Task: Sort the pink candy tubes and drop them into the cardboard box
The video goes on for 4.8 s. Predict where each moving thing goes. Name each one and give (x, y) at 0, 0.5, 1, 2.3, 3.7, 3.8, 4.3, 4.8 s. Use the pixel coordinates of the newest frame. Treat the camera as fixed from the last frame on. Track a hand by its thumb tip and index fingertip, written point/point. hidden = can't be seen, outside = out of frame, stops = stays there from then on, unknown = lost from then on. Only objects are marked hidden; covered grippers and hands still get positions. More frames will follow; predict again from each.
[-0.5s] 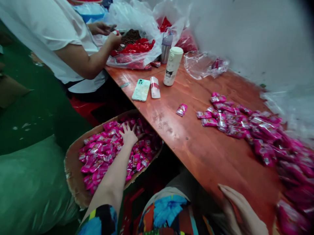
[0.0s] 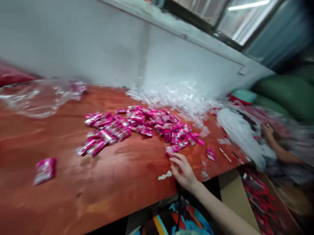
single pink candy tube: (45, 170) (45, 170) (45, 170) (45, 170) (45, 170) (45, 170) (22, 191) hidden
bunch of pink candy tubes: (176, 136) (176, 136) (167, 136) (121, 149) hidden hidden hidden hidden
bunch of pink candy tubes: (101, 137) (101, 137) (101, 137) (101, 137) (101, 137) (66, 150) (77, 147) (32, 220)
right hand: (172, 166)/(169, 160) (201, 142)/(201, 138) (172, 132)/(176, 126) (123, 146)/(126, 137) outside (46, 145)/(53, 135) (71, 132)/(77, 125) (12, 203)/(27, 182)

